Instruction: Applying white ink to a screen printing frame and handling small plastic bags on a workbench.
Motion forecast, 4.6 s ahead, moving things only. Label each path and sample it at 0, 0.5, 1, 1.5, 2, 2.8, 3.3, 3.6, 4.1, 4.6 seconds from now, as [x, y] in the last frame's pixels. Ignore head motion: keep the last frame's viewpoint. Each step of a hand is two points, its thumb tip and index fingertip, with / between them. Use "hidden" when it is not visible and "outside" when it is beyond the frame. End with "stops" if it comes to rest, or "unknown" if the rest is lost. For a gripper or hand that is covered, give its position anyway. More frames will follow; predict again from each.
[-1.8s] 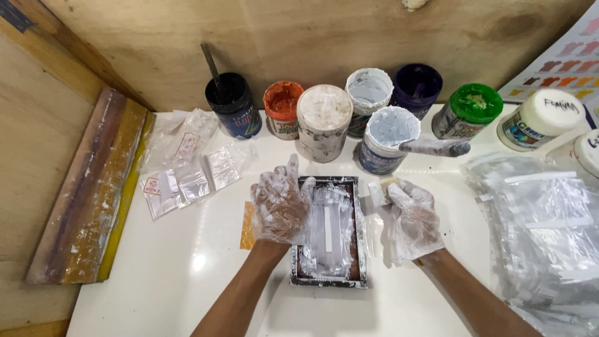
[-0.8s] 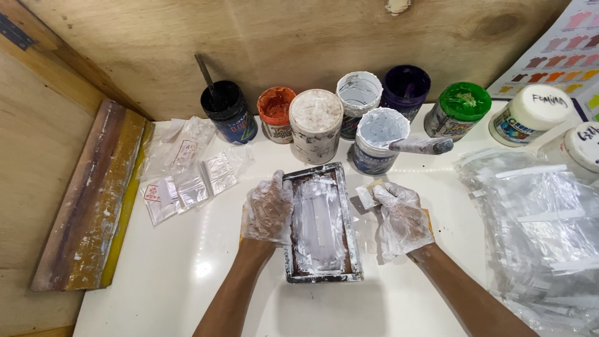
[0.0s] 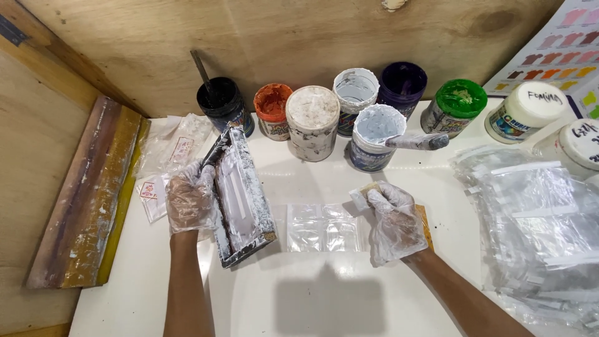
small ink-stained screen printing frame: [240, 198] [243, 198] [279, 212] [304, 223] [363, 231] stops
small wooden squeegee: [363, 198] [395, 185] [378, 186] [379, 184] [405, 174] [386, 182] [364, 197] [356, 199] [361, 215] [356, 205]
left hand: [206, 175]/[201, 176] [214, 167]/[207, 167] [256, 166]/[250, 160] [273, 176]/[266, 165] [333, 186]/[326, 178] [337, 193]/[328, 187] [336, 197]/[328, 181] stops
right hand: [362, 188]/[360, 194] [404, 170]/[380, 178] [375, 175]/[369, 181] [374, 167]/[363, 171] [406, 162]/[402, 155] [388, 174]/[383, 177] [365, 202]/[367, 211] [369, 217]/[362, 225] [371, 209]/[383, 214] [364, 211]/[366, 226]

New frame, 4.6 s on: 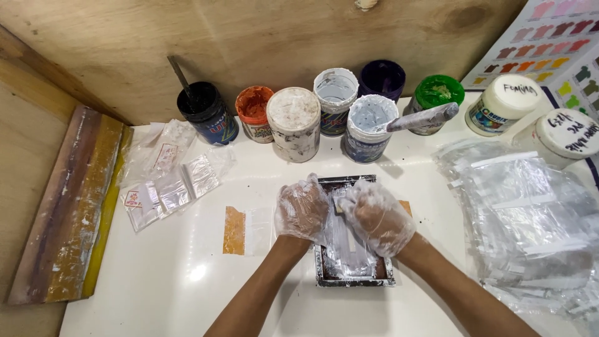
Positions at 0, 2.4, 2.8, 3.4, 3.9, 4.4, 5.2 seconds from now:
small wooden squeegee: [341, 203] [358, 228] [356, 189] [348, 211] [361, 237] [355, 184] [354, 179]
left hand: [319, 198]/[311, 179] [316, 195]/[311, 178] [325, 195]/[314, 180] [328, 195]/[313, 176] [329, 193]/[312, 179] [323, 197]/[315, 177] [299, 184]/[294, 177]
right hand: [349, 208]/[351, 224] [384, 218]/[373, 221] [349, 202]/[358, 201] [354, 204]/[358, 216] [374, 242]/[366, 227] [357, 188]/[356, 174] [372, 186]/[377, 192]

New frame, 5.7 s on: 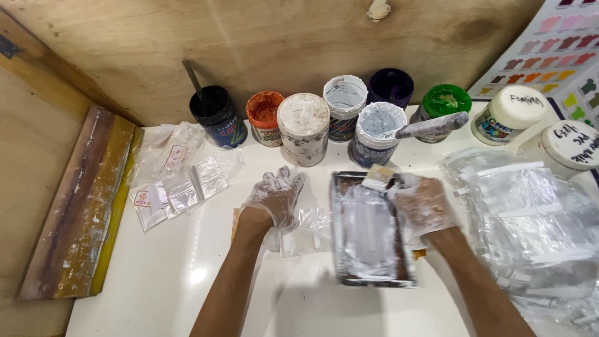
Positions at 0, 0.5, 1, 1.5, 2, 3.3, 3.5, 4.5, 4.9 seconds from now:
small ink-stained screen printing frame: [372, 229] [411, 225] [364, 275] [339, 293] stops
small wooden squeegee: [378, 179] [414, 167] [323, 226] [285, 282] stops
clear plastic bag strip with white stripes: [309, 231] [309, 231] [309, 231] [309, 231] [312, 228] [312, 228] [315, 228] [279, 194] [292, 190]
left hand: [294, 222]/[304, 177] [290, 227]/[302, 180] [288, 193]/[295, 172] [290, 197]/[297, 185] [291, 218]/[292, 209] [283, 208]/[276, 205] [279, 208]/[275, 206] [274, 146]/[273, 150] [263, 141]/[264, 145]
right hand: [389, 184]/[393, 197] [430, 201]/[421, 208] [360, 224]/[362, 243] [346, 273]/[328, 254] [324, 205]/[322, 200] [320, 211]/[318, 199] [313, 208]/[313, 194] [326, 238]/[308, 247] [308, 230]/[295, 207]

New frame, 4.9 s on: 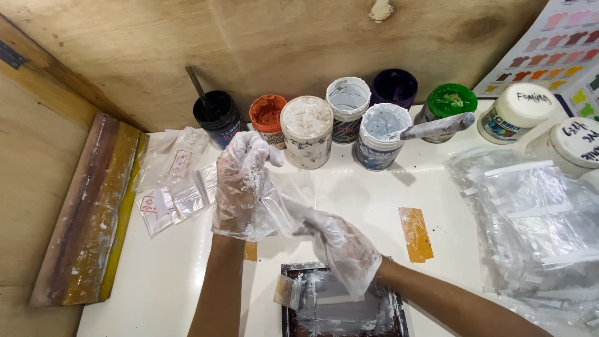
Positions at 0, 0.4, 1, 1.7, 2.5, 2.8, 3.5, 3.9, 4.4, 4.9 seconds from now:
clear plastic bag strip with white stripes: [285, 208] [323, 190] [380, 199] [472, 179] [547, 156] [526, 170] [549, 180] [565, 198] [545, 213] hidden
left hand: [264, 147]/[266, 151] [285, 149]/[285, 156] [342, 181]/[337, 165] [423, 196]/[417, 174] [520, 195]/[515, 182] [516, 210]/[510, 194] [557, 214]/[563, 211] [544, 256]/[563, 250] [568, 271]/[545, 234] [582, 258]/[523, 203]
right hand: [311, 235]/[297, 212] [363, 210]/[310, 176] [471, 180]/[422, 153] [517, 160]/[479, 148] outside/[572, 68] [572, 89]/[523, 93] outside/[554, 90] [552, 115]/[544, 106] [532, 129]/[522, 110] [499, 81]/[504, 96]

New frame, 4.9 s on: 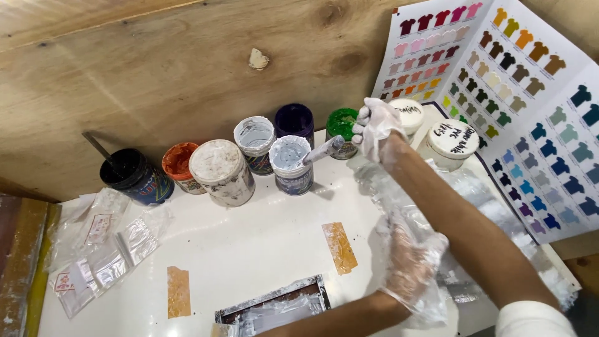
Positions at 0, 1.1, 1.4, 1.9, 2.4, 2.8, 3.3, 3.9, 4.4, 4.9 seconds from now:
clear plastic bag strip: hidden hidden hidden hidden hidden hidden [128, 240] [146, 245] [119, 247] [114, 252]
plastic bag packet with red label: [89, 278] [89, 278] [89, 278] [89, 278] [89, 278] [89, 278] [78, 288] [84, 284] [44, 287] [38, 287]
left hand: [440, 237]/[400, 199] [353, 183]/[351, 177] [349, 207]/[343, 201] [261, 211]/[251, 199] [125, 211]/[123, 207] [143, 237]/[132, 234] [131, 260]/[131, 250] [134, 253]/[125, 253] [80, 243]/[78, 244] [91, 241]/[87, 240]
right hand: [365, 102]/[367, 114] [369, 98]/[363, 101] [405, 114]/[395, 137] [308, 136]/[303, 161] [143, 186]/[137, 183] [129, 214]/[130, 210] [113, 232]/[115, 225] [133, 237]/[119, 216] [115, 224]/[113, 220] [93, 238]/[91, 238]

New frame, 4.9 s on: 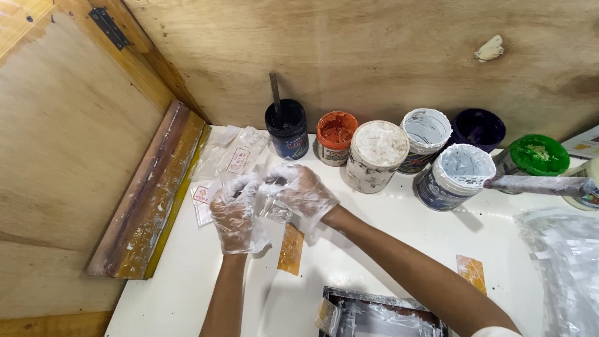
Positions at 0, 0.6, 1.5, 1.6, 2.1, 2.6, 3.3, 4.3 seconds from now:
clear plastic bag strip: [273, 201] [276, 195] [414, 159] [439, 166] [493, 182] [367, 209] [342, 231] [366, 241]
left hand: [257, 182]/[253, 179] [199, 181]/[202, 181] [186, 193]/[188, 184] [188, 193]/[189, 185] [214, 179]/[176, 176] [372, 216]/[360, 197] [293, 210]/[286, 207] [301, 239]/[299, 240]
right hand: [267, 183]/[264, 182] [295, 162]/[291, 166] [439, 129]/[439, 138] [482, 128]/[481, 137] [502, 175]/[514, 191] [368, 196]/[377, 202] [380, 232]/[389, 215] [467, 240]/[464, 241]

